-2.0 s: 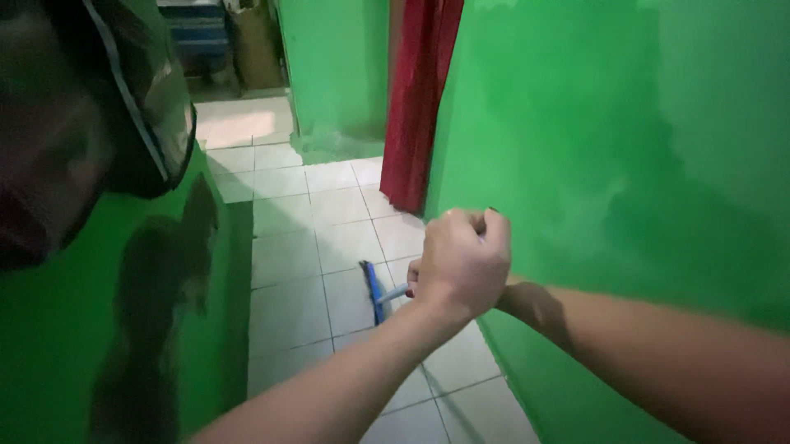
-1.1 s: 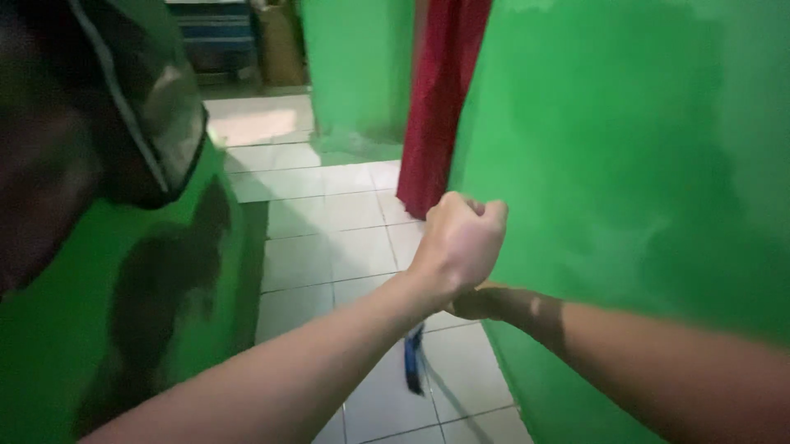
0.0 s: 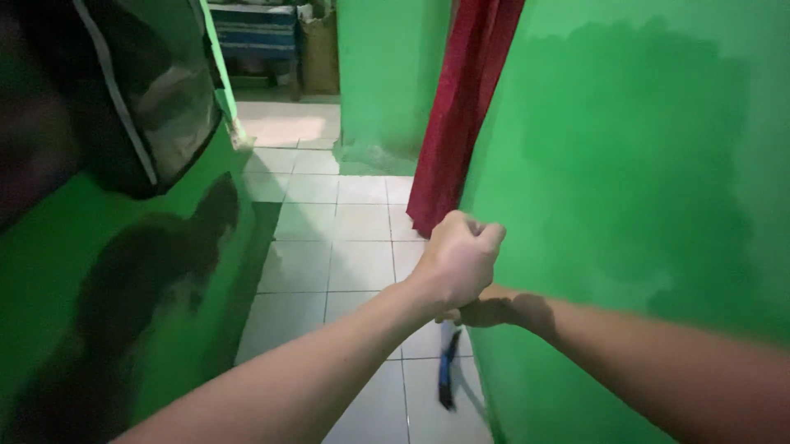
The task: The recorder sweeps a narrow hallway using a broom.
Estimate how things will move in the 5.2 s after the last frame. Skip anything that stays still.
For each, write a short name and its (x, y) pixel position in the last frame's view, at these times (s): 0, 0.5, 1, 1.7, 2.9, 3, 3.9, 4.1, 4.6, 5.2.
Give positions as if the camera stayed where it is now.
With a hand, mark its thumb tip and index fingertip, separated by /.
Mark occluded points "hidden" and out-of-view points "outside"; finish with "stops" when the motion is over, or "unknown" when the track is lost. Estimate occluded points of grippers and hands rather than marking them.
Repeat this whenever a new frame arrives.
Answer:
blue broom with a pale lavender handle: (448, 335) (326, 264) (423, 251) (350, 205) (382, 184) (379, 178) (416, 210) (376, 183) (389, 203) (346, 231)
left hand: (497, 227)/(478, 262) (462, 187)/(445, 229) (439, 170)/(421, 189) (425, 150)/(423, 172) (444, 128)/(440, 151) (443, 129)/(439, 149) (447, 122)/(442, 145) (443, 130)/(440, 150) (391, 128)/(382, 147) (406, 122)/(399, 137)
right hand: (431, 306)/(427, 302) (405, 227)/(384, 233) (405, 206)/(393, 216) (407, 174)/(378, 190) (417, 158)/(396, 172) (410, 162)/(393, 185) (410, 192)/(399, 194) (418, 159)/(405, 168) (368, 185)/(360, 182) (308, 166)/(296, 165)

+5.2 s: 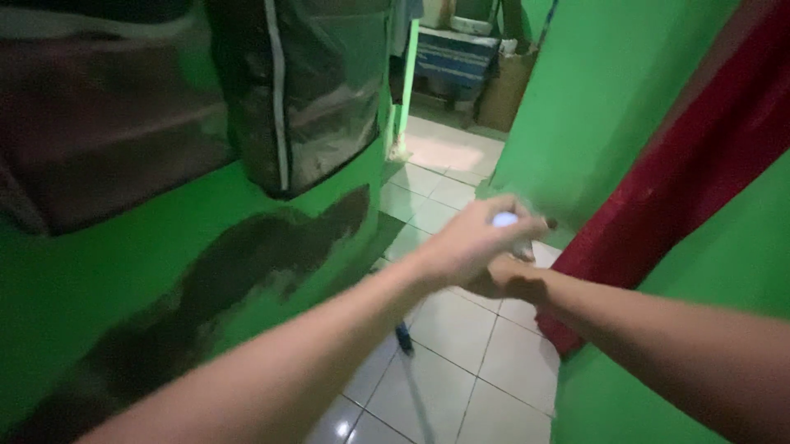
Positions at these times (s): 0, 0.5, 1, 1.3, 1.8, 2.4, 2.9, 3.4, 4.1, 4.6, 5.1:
blue broom with a pale lavender handle: (404, 334) (329, 331) (288, 437) (357, 419) (437, 332) (475, 262) (416, 313) (363, 402) (469, 270) (430, 272) (442, 315)
left hand: (539, 226)/(525, 236) (448, 209)/(431, 229) (421, 296)/(414, 300) (354, 296)/(350, 308) (302, 415)/(300, 434) (364, 349)/(358, 364) (394, 347)/(376, 328) (352, 431)/(351, 406) (411, 368)/(400, 358) (432, 324)/(412, 304) (419, 347)/(403, 350)
right hand: (393, 236)/(383, 227) (324, 338)/(335, 324) (315, 400)/(292, 399) (373, 400)/(381, 411) (456, 325)/(456, 322) (499, 268)/(496, 267) (456, 299)/(442, 309) (375, 400)/(378, 400) (484, 274)/(489, 275) (444, 274)/(442, 280) (466, 319)/(472, 323)

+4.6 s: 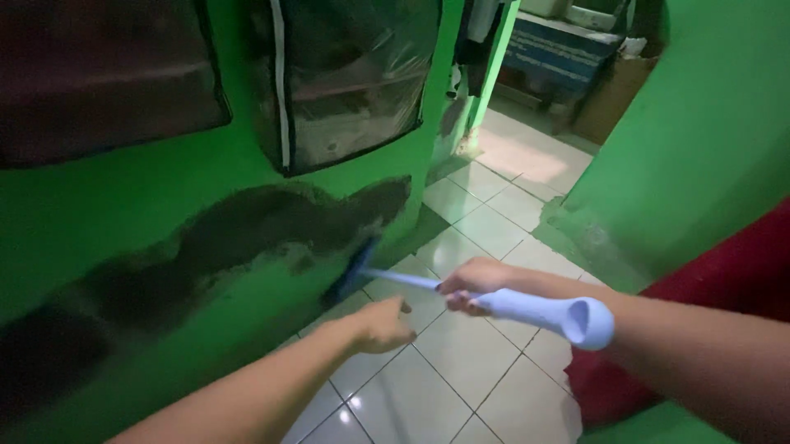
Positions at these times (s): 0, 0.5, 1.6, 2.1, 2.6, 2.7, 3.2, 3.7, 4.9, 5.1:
blue broom with a pale lavender handle: (428, 284) (433, 332) (414, 305) (485, 259) (412, 274) (383, 300) (322, 344) (406, 278) (532, 231) (547, 226)
left hand: (410, 340)/(401, 312) (387, 360)/(376, 356) (401, 312)/(395, 310) (412, 300)/(404, 302) (400, 315)/(381, 288) (375, 330)/(357, 308) (314, 381)/(311, 352) (407, 311)/(400, 282) (521, 243)/(531, 222) (530, 239)/(544, 222)
right hand: (443, 290)/(439, 296) (458, 345)/(463, 352) (430, 309)/(432, 314) (518, 268)/(516, 262) (441, 254)/(439, 263) (409, 278)/(406, 288) (315, 352)/(330, 351) (400, 280)/(409, 281) (530, 232)/(527, 240) (549, 239)/(555, 244)

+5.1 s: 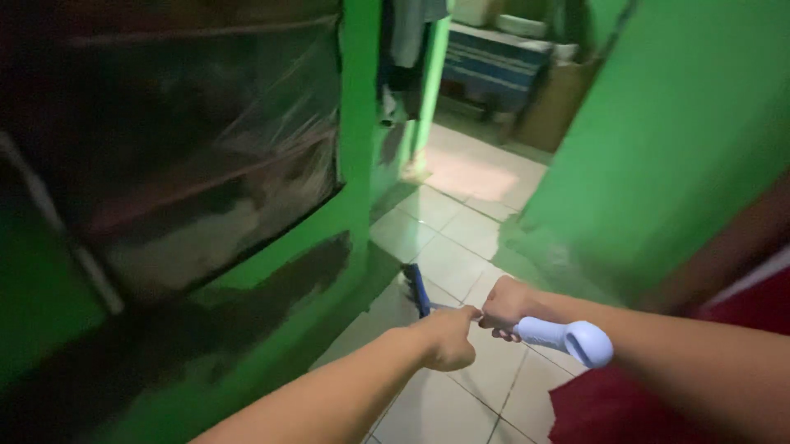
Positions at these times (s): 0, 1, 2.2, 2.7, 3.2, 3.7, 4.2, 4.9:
blue broom with a pale lavender handle: (476, 314) (625, 372) outside hidden hidden hidden outside outside
left hand: (457, 353)/(473, 314) (607, 372)/(611, 360) unknown
right hand: (482, 322)/(490, 328) (642, 372)/(617, 364) outside unknown

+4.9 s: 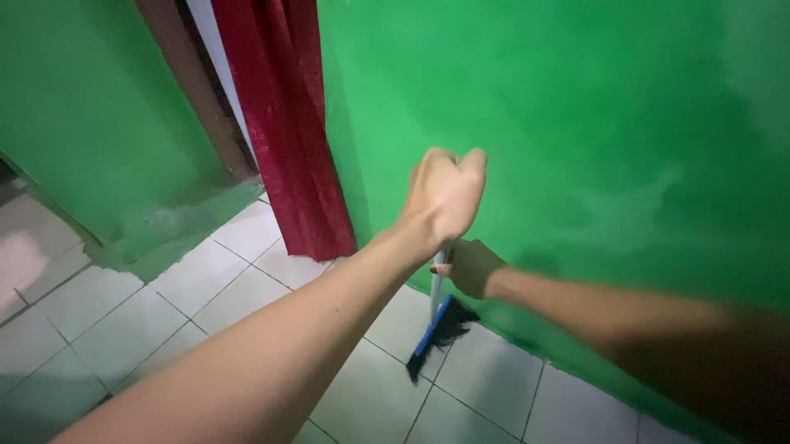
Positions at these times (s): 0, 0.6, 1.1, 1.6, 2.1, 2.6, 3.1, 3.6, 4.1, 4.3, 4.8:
blue broom with a pale lavender handle: (437, 281) (417, 258) (397, 235) (399, 277) (282, 275) (323, 261) (228, 255) (323, 265) (256, 259) (225, 266) (322, 271)
left hand: (475, 157)/(460, 198) (481, 174)/(469, 210) (451, 80)/(443, 134) (403, 148)/(401, 183) (385, 178)/(384, 199) (318, 169)/(318, 190) (309, 157)/(308, 175) (318, 162)/(315, 191) (332, 163)/(327, 178) (329, 141)/(331, 163) (320, 174)/(309, 200)
right hand: (433, 269)/(446, 264) (405, 262)/(409, 257) (388, 238)/(397, 241) (375, 253)/(384, 264) (325, 243)/(315, 257) (305, 244)/(299, 234) (276, 212)/(269, 215) (318, 239)/(308, 224) (298, 244)/(295, 234) (294, 235)/(302, 231) (309, 241)/(291, 240)

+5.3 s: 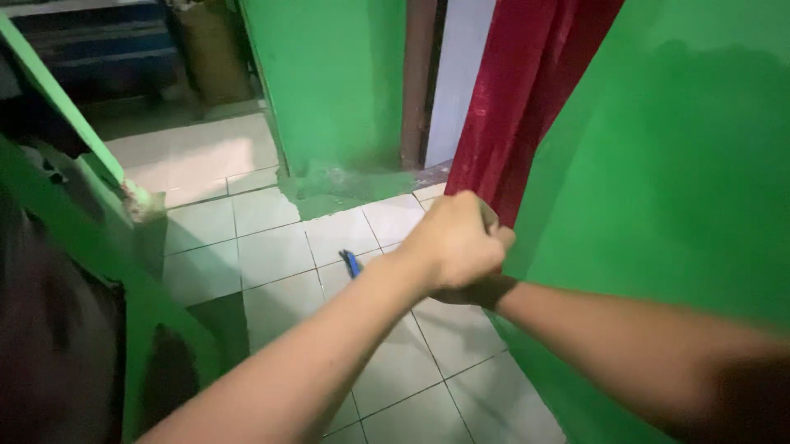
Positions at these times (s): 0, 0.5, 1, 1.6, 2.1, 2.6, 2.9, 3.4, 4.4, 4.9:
blue broom with a pale lavender handle: (354, 266) (474, 294) (422, 275) (396, 220) (428, 233) (343, 199) (333, 181) (419, 199) (410, 151) (401, 173)
left hand: (503, 231)/(482, 246) (484, 212)/(483, 239) (448, 169)/(450, 191) (424, 94)/(431, 141) (416, 110)/(425, 176) (434, 111)/(417, 151) (418, 82)/(412, 127) (413, 117)/(408, 138) (410, 79)/(407, 101) (401, 88)/(397, 113)
right hand: (411, 271)/(397, 250) (437, 269)/(436, 275) (404, 251)/(405, 260) (406, 215)/(404, 214) (417, 231)/(413, 230) (367, 202)/(363, 207) (374, 198)/(371, 205) (409, 202)/(401, 202) (388, 156)/(380, 155) (391, 175)/(383, 173)

